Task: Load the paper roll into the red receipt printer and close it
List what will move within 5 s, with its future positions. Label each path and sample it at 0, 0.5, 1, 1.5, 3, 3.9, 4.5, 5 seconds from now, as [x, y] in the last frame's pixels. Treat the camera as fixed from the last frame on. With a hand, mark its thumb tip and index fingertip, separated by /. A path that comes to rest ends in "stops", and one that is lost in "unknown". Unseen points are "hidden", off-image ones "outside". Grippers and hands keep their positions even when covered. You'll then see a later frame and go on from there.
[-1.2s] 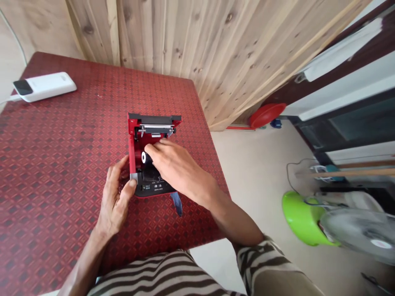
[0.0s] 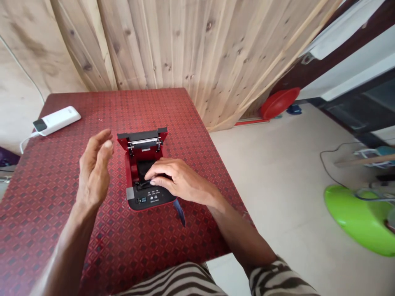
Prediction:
black paper roll with white end: [144, 169] [147, 180] hidden hidden hidden [143, 175] [178, 149] [173, 155]
left hand: [110, 143]/[112, 133] [131, 152]/[125, 139] [138, 175]/[132, 158] [131, 190]/[124, 168] stops
right hand: [149, 180]/[145, 185] [154, 193]/[146, 196] [158, 190]/[149, 192] [185, 182]/[179, 176] [143, 164]/[138, 169] [147, 173]/[141, 174] [171, 153]/[173, 146] [171, 161]/[175, 151]

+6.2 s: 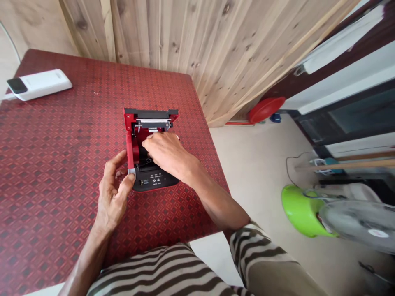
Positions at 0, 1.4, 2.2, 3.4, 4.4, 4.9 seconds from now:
black paper roll with white end: hidden hidden hidden [151, 153] [152, 148] [192, 161]
left hand: [133, 172]/[127, 153] [143, 150]/[132, 134] unknown

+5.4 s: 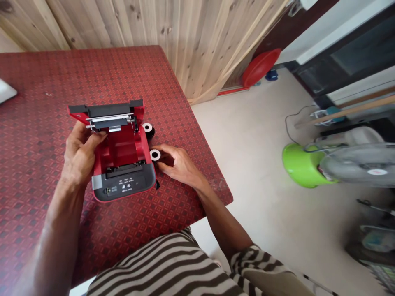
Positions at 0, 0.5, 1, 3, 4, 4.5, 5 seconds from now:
red and black receipt printer: [121, 155] [115, 158] [115, 158] hidden [114, 163] [118, 162] [114, 160]
black paper roll with white end: [148, 131] [148, 131] [147, 131] [110, 162] hidden hidden hidden
left hand: [108, 132]/[103, 122] [92, 126]/[92, 129] [89, 161]/[78, 138] unknown
right hand: [159, 164]/[149, 156] [156, 164]/[146, 154] [149, 138]/[141, 127] [125, 177]/[121, 178] [133, 182]/[122, 176] [152, 182]/[146, 167] [149, 180]/[143, 164]

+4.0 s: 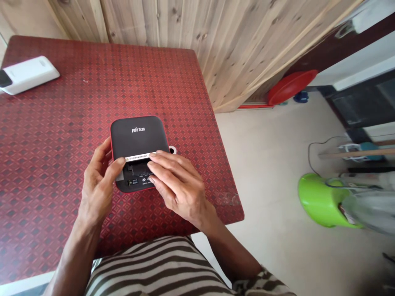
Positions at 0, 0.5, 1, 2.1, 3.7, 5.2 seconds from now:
black paper roll with white end: hidden hidden hidden [133, 145] [126, 132] [169, 129]
left hand: [122, 156]/[116, 137] [120, 170]/[113, 149] [117, 166]/[115, 144] [118, 167]/[113, 147] [117, 168]/[114, 147] [114, 166]/[112, 148]
right hand: [156, 176]/[148, 167] [172, 180]/[171, 164] [170, 177]/[168, 160] [139, 141]/[133, 144] [132, 138]/[126, 133] [172, 154]/[171, 147]

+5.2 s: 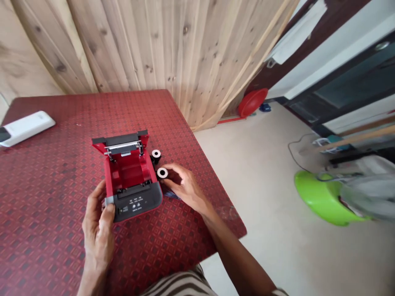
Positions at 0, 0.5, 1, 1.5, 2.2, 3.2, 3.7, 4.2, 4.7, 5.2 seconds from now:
black paper roll with white end: [162, 174] [128, 172] [129, 174] [130, 173] hidden hidden hidden [127, 170] [127, 168] [125, 166]
right hand: [162, 177]/[161, 171] [127, 170]/[125, 174] [131, 170]/[124, 174] [136, 190]/[132, 195] [137, 194]/[139, 198] [162, 192]/[158, 182] [161, 192]/[157, 181] [132, 170]/[126, 172] [128, 168]/[124, 169] [129, 169]/[124, 169]

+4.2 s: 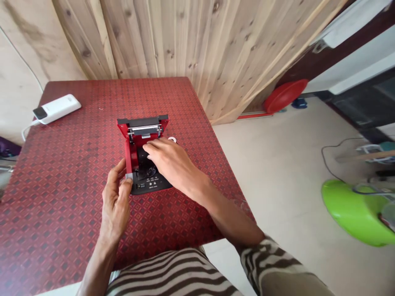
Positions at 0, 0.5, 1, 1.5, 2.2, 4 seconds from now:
black paper roll with white end: [172, 141] [172, 141] [172, 141] [172, 141] [171, 142] [146, 161]
black paper roll with white end: [143, 155] [144, 153] [142, 150] [189, 164] [176, 170] hidden
left hand: [129, 176]/[127, 160] [130, 176]/[127, 161] [129, 176]/[127, 162] [129, 176]/[126, 160] [129, 177]/[125, 161] [103, 134]/[111, 130]
right hand: [149, 154]/[143, 156] [145, 152]/[141, 153] [147, 153]/[141, 153] [185, 169]/[184, 159] [168, 148]/[166, 138] [147, 178]/[141, 180]

